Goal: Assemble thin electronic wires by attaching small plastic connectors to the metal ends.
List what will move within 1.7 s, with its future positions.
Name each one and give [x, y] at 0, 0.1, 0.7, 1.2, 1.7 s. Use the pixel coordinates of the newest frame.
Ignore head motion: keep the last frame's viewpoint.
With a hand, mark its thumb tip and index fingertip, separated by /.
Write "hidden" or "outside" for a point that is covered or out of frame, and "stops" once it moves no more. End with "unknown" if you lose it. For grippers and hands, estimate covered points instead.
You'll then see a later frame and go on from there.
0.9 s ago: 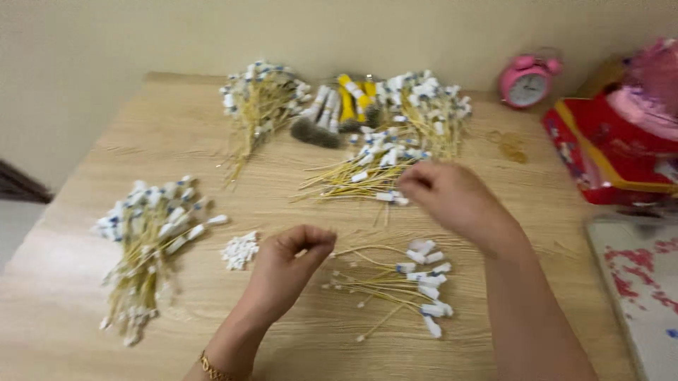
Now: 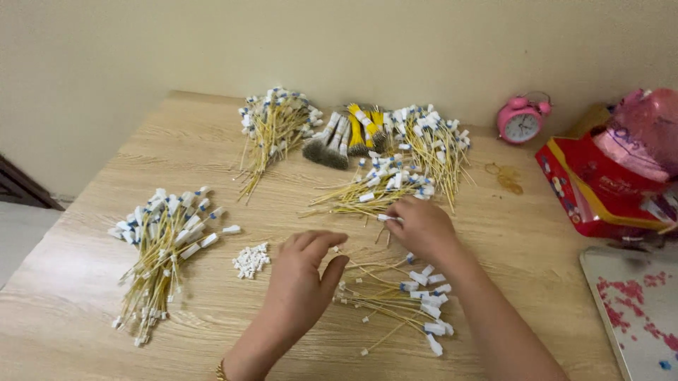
thin yellow wire with white and blue connector: [386, 220] [378, 222] [360, 228] [324, 229] [318, 232]
left hand: [343, 261]/[344, 241] [346, 250]/[343, 218] [312, 242]/[314, 248] [302, 235]/[315, 236] [302, 235]/[312, 235]
right hand: [388, 218]/[390, 219] [382, 227]/[381, 227] [415, 209]/[410, 201] [337, 230]/[334, 233] [324, 240]/[325, 239]

